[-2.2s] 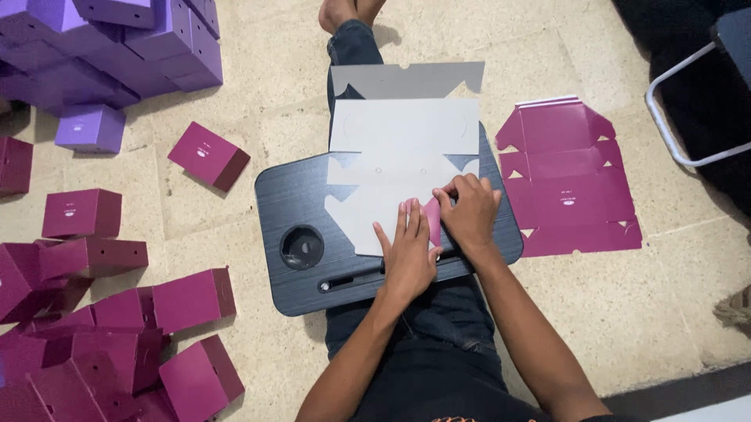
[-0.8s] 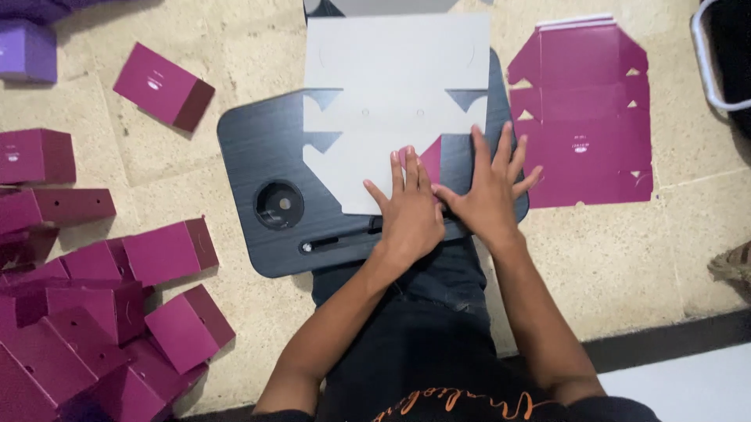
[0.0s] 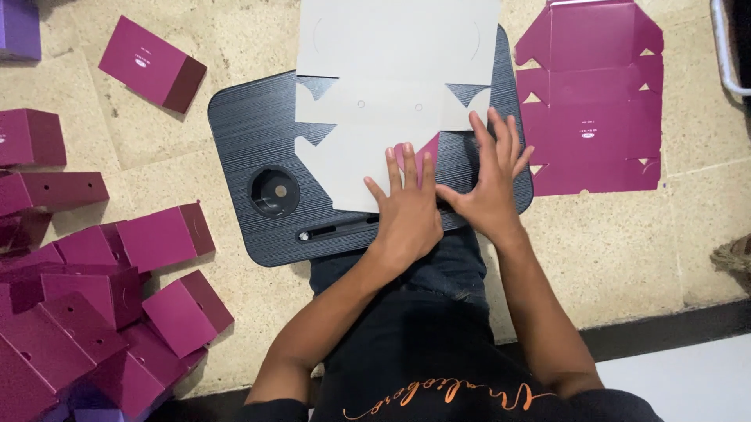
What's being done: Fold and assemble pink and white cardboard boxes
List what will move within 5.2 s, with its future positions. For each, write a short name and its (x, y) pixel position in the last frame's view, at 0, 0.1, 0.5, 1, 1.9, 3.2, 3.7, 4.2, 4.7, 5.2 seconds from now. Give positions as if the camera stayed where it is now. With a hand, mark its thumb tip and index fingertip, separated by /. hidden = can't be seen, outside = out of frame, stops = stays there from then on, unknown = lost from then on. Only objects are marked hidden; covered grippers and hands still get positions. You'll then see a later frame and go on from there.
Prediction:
pink and white cardboard box blank: (392, 91) (392, 95) (401, 109) (402, 113) (402, 111) (397, 109) (396, 113) (396, 111) (398, 121) (396, 119)
left hand: (428, 217)/(426, 156) (426, 216)/(423, 164) (409, 204)/(414, 188) (410, 207)/(418, 161) (408, 203)/(416, 159) (420, 200)/(410, 152) (422, 219)/(409, 158) (420, 219)/(410, 156) (415, 232)/(407, 163) (410, 208)/(408, 164)
right hand: (428, 191)/(468, 115) (421, 192)/(456, 126) (414, 203)/(423, 148) (415, 207)/(433, 148) (410, 205)/(432, 138) (416, 202)/(429, 152) (411, 211)/(437, 130) (406, 204)/(434, 136) (441, 176)/(512, 120) (410, 205)/(438, 137)

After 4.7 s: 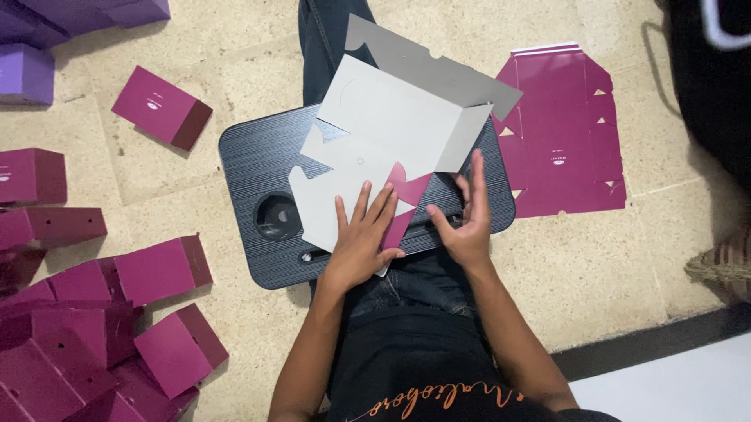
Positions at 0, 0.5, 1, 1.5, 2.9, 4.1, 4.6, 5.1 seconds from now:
pink and white cardboard box blank: (387, 158) (386, 157) (371, 154) (366, 155) (352, 143) (353, 160) (359, 164) (352, 163)
left hand: (407, 257)/(396, 195) (401, 235)/(398, 196) (396, 242)/(415, 172) (390, 244)/(413, 146) (389, 231)/(399, 141) (397, 247)/(402, 154) (383, 238)/(408, 161) (441, 172)/(440, 130)
right hand: (428, 205)/(484, 155) (401, 233)/(423, 172) (398, 237)/(412, 172) (393, 234)/(411, 175) (385, 191)/(406, 143) (398, 214)/(412, 176) (388, 243)/(410, 161) (379, 254)/(392, 188)

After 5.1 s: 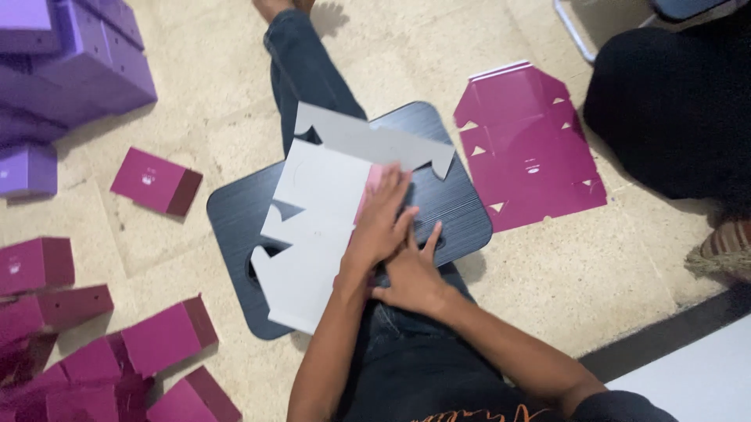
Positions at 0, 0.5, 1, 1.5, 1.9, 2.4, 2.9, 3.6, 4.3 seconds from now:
pink and white cardboard box blank: (332, 215) (332, 221) (327, 228) (331, 232) (329, 231) (330, 231) (328, 230) (331, 233) (332, 234)
left hand: (416, 210)/(409, 172) (411, 226)/(402, 193) (409, 241)/(406, 205) (409, 238)/(409, 207) (405, 234)/(410, 205) (404, 234)/(408, 205) (401, 234)/(413, 206) (401, 236)/(415, 207) (402, 235)/(411, 201)
right hand: (370, 297)/(374, 231) (407, 268)/(402, 250) (448, 215)/(423, 196) (445, 229)/(438, 194) (445, 229)/(439, 190) (447, 200)/(455, 170) (418, 214)/(417, 192) (435, 214)/(425, 188) (416, 208)/(430, 171)

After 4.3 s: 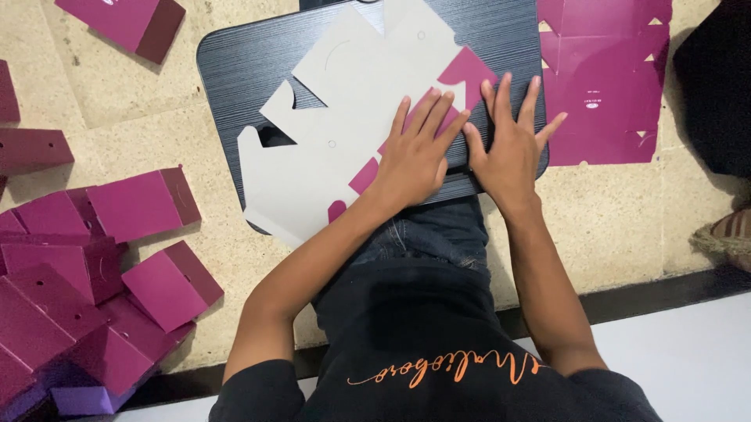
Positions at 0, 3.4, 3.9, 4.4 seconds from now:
pink and white cardboard box blank: (356, 132) hidden (346, 42) (355, 56)
right hand: (469, 122)/(506, 74) (354, 297)/(339, 229) (402, 225)/(388, 169) (493, 119)/(524, 71)

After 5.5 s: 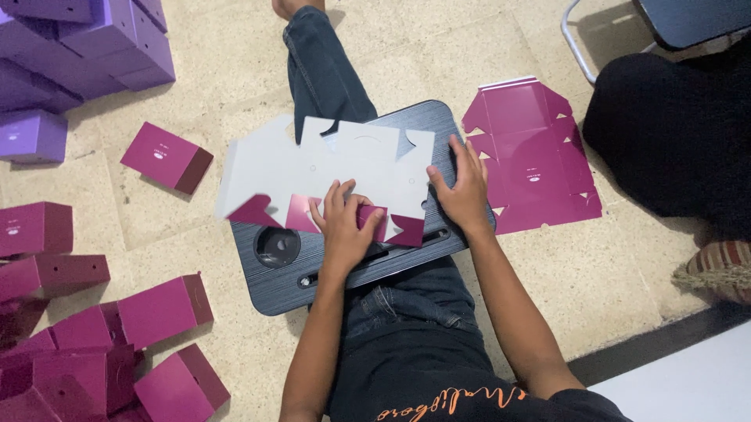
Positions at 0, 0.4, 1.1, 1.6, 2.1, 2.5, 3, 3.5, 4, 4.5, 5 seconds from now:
pink and white cardboard box blank: (329, 181) (333, 168) (343, 166) (352, 150) (371, 153) (383, 153) (383, 141) (380, 141) (375, 138) (372, 140) (391, 143)
left hand: (383, 213)/(368, 209) (374, 213)/(360, 210) (382, 235)/(345, 206) (370, 226)/(350, 193) (382, 216)/(353, 189) (396, 220)/(359, 172) (394, 197)/(361, 157) (391, 196)/(360, 158) (391, 203)/(361, 163) (390, 209)/(360, 164) (380, 236)/(367, 168)
right hand: (427, 166)/(450, 137) (420, 177)/(441, 140) (412, 193)/(445, 163) (410, 211)/(411, 202) (387, 251)/(390, 225) (382, 289)/(382, 235) (379, 285)/(386, 230) (373, 248)/(402, 197) (377, 218)/(408, 176) (390, 203)/(415, 169) (404, 197)/(416, 168)

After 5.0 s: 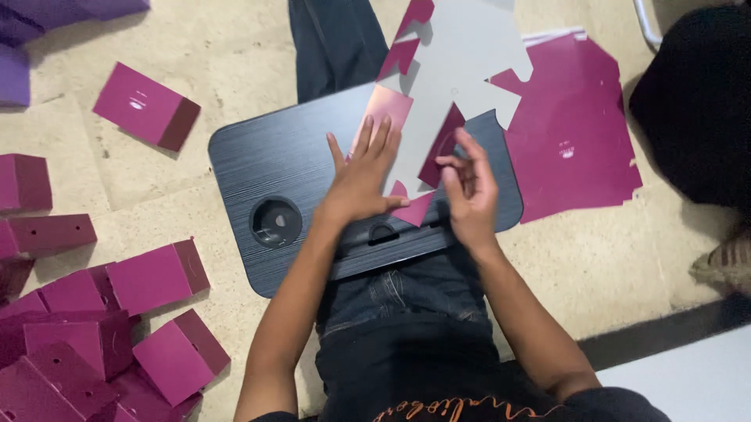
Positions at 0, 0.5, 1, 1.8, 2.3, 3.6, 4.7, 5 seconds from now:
pink and white cardboard box blank: (434, 103) (438, 112) (438, 117) (427, 111) (427, 109) (413, 106) (408, 118) (406, 120)
left hand: (410, 210)/(400, 131) (399, 217)/(409, 146) (399, 215)/(409, 158) (427, 172)/(434, 138) (448, 90)/(462, 85) (475, 118)/(460, 70) (451, 125)/(465, 93) (448, 140)/(461, 108)
right hand: (447, 171)/(463, 136) (415, 215)/(419, 183) (419, 204)/(451, 125) (390, 213)/(421, 152) (390, 212)/(414, 160) (409, 160)/(459, 100) (465, 173)/(500, 137) (464, 152)/(509, 114)

